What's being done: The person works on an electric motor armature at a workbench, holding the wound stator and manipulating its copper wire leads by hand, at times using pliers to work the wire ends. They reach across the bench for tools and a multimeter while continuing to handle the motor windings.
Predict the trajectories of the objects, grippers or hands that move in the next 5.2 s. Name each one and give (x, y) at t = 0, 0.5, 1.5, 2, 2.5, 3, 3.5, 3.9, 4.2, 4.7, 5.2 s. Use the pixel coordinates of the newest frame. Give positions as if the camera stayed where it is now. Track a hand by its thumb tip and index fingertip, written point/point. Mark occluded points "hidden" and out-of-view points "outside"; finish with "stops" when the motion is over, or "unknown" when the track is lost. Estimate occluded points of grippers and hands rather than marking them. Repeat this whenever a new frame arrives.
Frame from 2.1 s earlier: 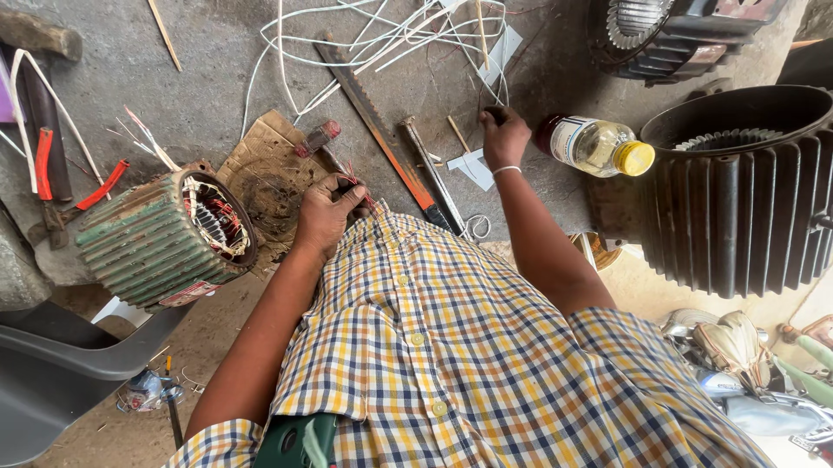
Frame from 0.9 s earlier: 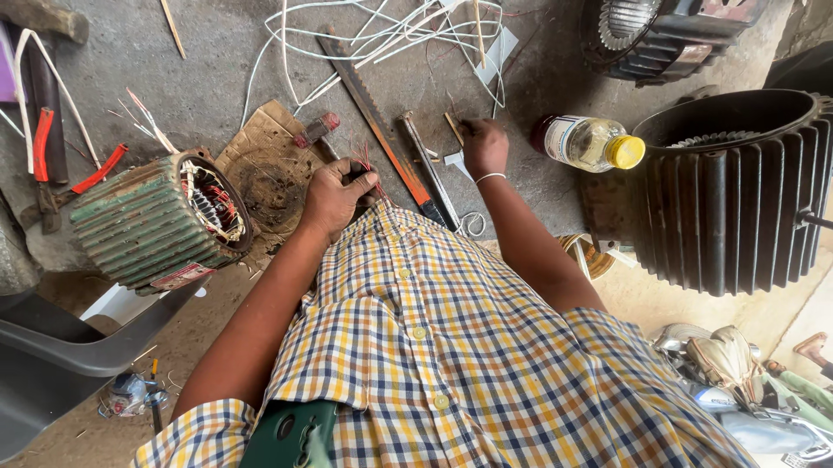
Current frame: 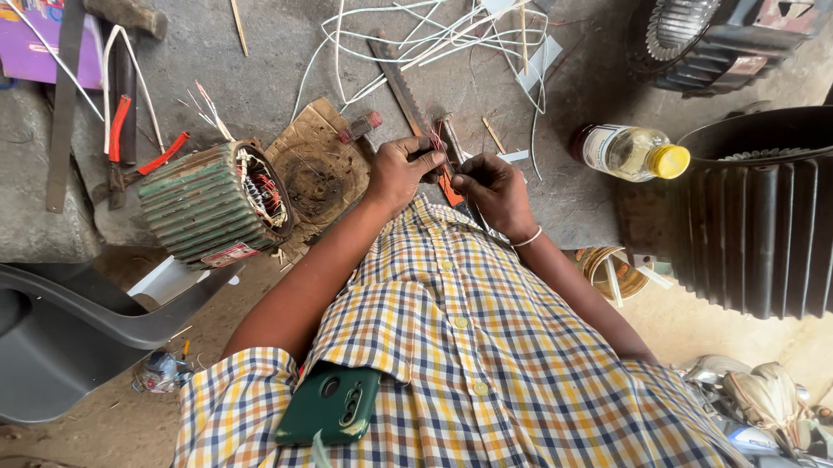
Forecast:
bundle of copper wire pieces: (440, 151) (457, 183) (461, 179) (457, 180) (465, 167) (481, 157) (443, 142) (447, 145) (477, 124) (493, 148) (502, 158)
short wooden stick: (493, 135) (493, 135) (493, 135) (509, 136) (522, 124) stops
left hand: (442, 155)/(443, 151) (458, 185)/(458, 180) (466, 177)/(464, 179) (462, 177)/(461, 180) (471, 165)/(469, 169) (475, 154)/(476, 154) (448, 137)/(447, 137) (453, 142)/(450, 143) (487, 128)/(486, 128) (500, 147)/(500, 143) (507, 163)/(505, 165)
right hand: (457, 178)/(462, 174) (462, 188)/(468, 188) (532, 172)/(545, 158) (527, 137)/(532, 138) (498, 164)/(504, 152) (487, 167)/(486, 161) (595, 58)/(621, 56) (605, 64)/(615, 55) (593, 109)/(592, 89) (508, 176)/(502, 160) (534, 177)/(537, 165)

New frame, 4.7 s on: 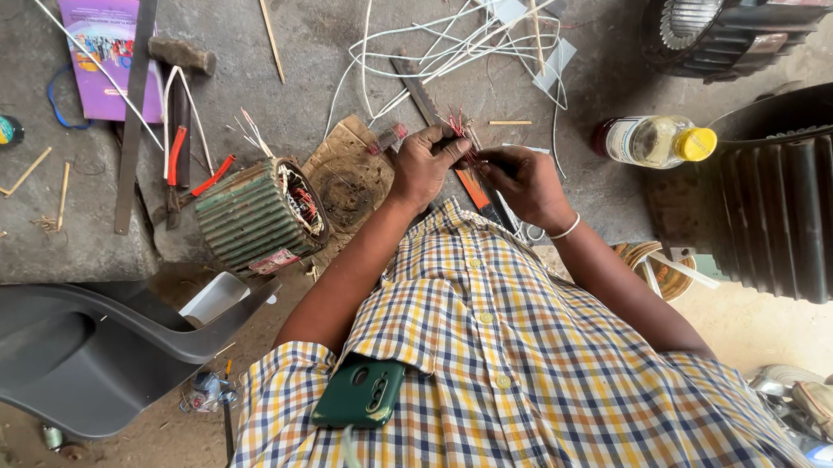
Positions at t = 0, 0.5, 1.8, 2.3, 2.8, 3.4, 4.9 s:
bundle of copper wire pieces: (465, 143) (472, 151) (416, 121) (395, 132) (404, 142) (394, 181) (429, 187)
short wooden stick: (509, 122) (509, 122) (509, 122) (509, 122) (509, 122) (520, 101) (510, 115)
white string: hidden hidden hidden hidden (499, 120) (493, 131) (504, 222)
left hand: (470, 141)/(471, 137) (478, 156)/(477, 159) (420, 118)/(421, 119) (401, 133)/(403, 130) (408, 141)/(409, 137) (393, 180)/(394, 176) (434, 189)/(433, 193)
right hand: (483, 171)/(476, 155) (506, 168)/(509, 155) (492, 60)/(490, 61) (486, 69)/(491, 52) (517, 176)/(527, 146) (491, 128)/(512, 103) (530, 232)/(521, 197)

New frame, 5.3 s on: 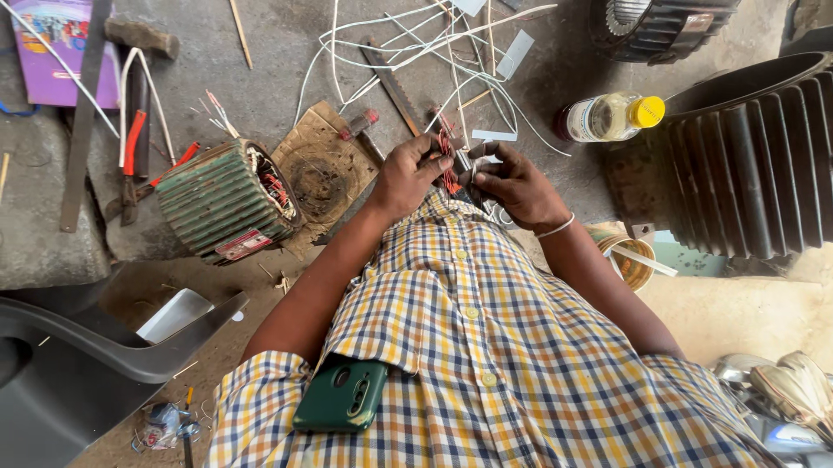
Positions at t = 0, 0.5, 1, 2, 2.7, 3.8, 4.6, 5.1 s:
bundle of copper wire pieces: (445, 159) (443, 155) (438, 158) (418, 153) (323, 139) (481, 104) (372, 105) (491, 107)
white string: (469, 161) (463, 172) (469, 166) (473, 158) (666, 126) (679, 112) (826, 143) (795, 135)
left hand: (448, 161)/(451, 157) (445, 159)/(451, 152) (442, 162)/(450, 156) (423, 154)/(430, 156) (328, 129)/(331, 128) (480, 115)/(487, 113) (377, 111)/(376, 113) (494, 111)/(506, 80)
right hand: (478, 176)/(473, 157) (486, 156)/(458, 167) (488, 166)/(469, 153) (525, 148)/(518, 157) (785, 86)/(768, 88) outside outside outside

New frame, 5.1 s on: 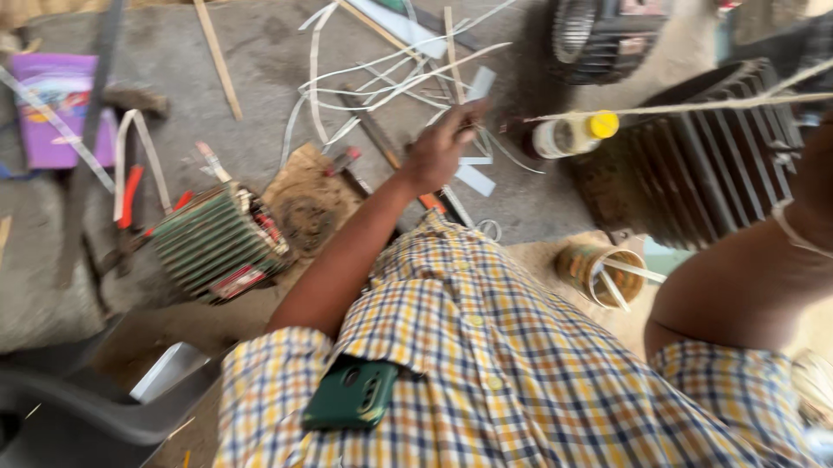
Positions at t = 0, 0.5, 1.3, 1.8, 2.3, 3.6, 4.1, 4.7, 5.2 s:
bundle of copper wire pieces: (467, 127) (438, 144) (416, 168) (415, 159) (413, 169) (373, 216) (370, 219) (369, 216) (395, 177)
long wooden stick: (453, 56) (453, 56) (453, 56) (453, 56) (453, 56) (453, 56) (453, 56) (506, 43) (532, 8)
white string: (690, 108) (560, 88) (506, 140) stops
left hand: (471, 130)/(477, 105) (441, 146)/(444, 149) (413, 176)/(411, 155) (413, 158)/(416, 151) (418, 166)/(419, 164) (377, 217)/(375, 214) (377, 220)/(378, 219) (375, 218)/(376, 217) (402, 174)/(405, 176)
right hand: (810, 76)/(820, 39) (640, 26)/(639, 3) (422, 186)/(417, 189) (436, 164)/(431, 168) (421, 168)/(419, 173) (519, 59)/(520, 42) (525, 75)/(528, 51) (519, 76)/(519, 52) (562, 49)/(575, 12)

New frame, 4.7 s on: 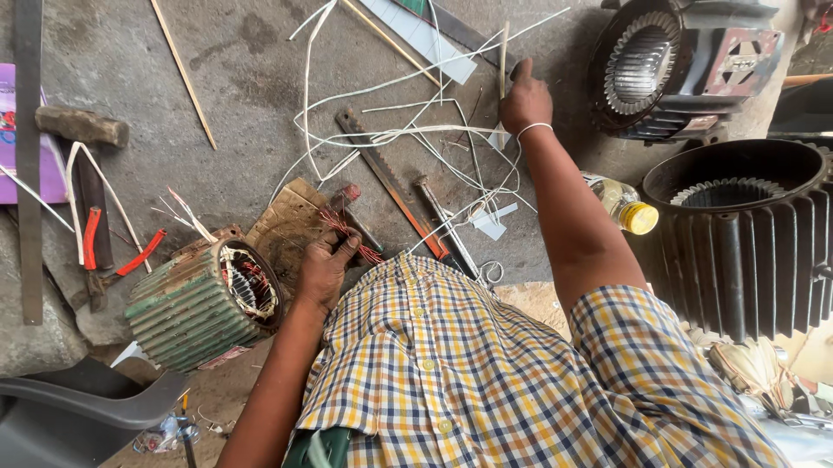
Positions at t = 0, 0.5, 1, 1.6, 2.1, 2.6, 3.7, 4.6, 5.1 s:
bundle of copper wire pieces: (351, 237) (378, 206) (403, 203) (368, 222) (365, 222) (371, 209) (367, 217) (415, 182) (386, 163)
long wooden stick: (504, 72) (511, 49) stops
tangle of white wires: (411, 129) (411, 129) (411, 129) (411, 129) (411, 129) (398, 115) (390, 75) stops
left hand: (357, 241)/(359, 236) (385, 205)/(388, 204) (406, 201)/(408, 202) (378, 223)/(378, 226) (376, 223)/(376, 224) (379, 208)/(379, 213) (375, 218)/(376, 220) (425, 186)/(423, 178) (402, 169)/(399, 161)
right hand: (515, 90)/(520, 65) (556, 96)/(575, 65) (418, 215)/(411, 205) (464, 135)/(457, 128) (468, 132)/(472, 129) (480, 139)/(477, 139) (453, 98)/(463, 97) (427, 187)/(427, 157) (401, 181)/(393, 166)

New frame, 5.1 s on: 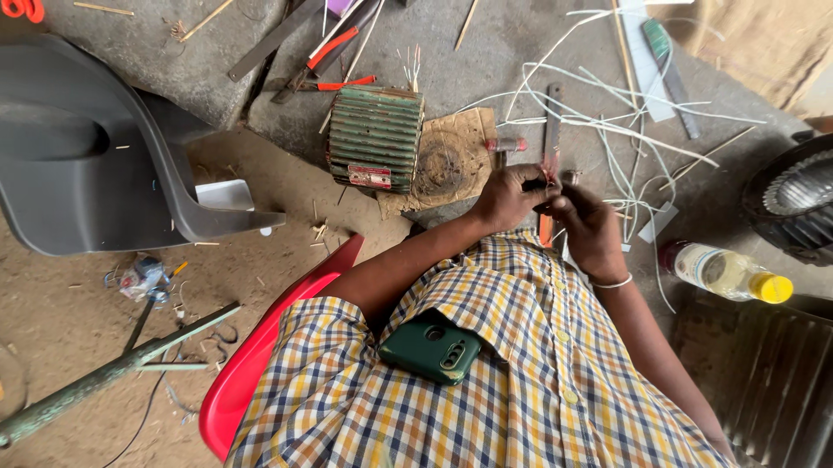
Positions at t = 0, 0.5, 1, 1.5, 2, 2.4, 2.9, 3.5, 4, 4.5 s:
bundle of copper wire pieces: (549, 182) (520, 183) (515, 156) (606, 255) (619, 285) (600, 190) (520, 146) (450, 123) (398, 106) (383, 174)
left hand: (558, 195)/(557, 190) (526, 193)/(520, 185) (484, 170)/(494, 148) (378, 68)/(378, 62) (378, 68)/(382, 65) (344, 14)/(343, 16) (274, 58)/(275, 55) (398, 169)/(404, 153) (334, 85)/(339, 76) (263, 2)/(276, 1)
right hand: (556, 201)/(552, 188) (524, 203)/(513, 204) (522, 182)/(514, 187) (585, 287)/(575, 285) (602, 305)/(590, 304) (586, 218)/(571, 225) (516, 173)/(509, 161) (407, 157)/(404, 165) (401, 130)/(403, 128) (374, 195)/(376, 197)

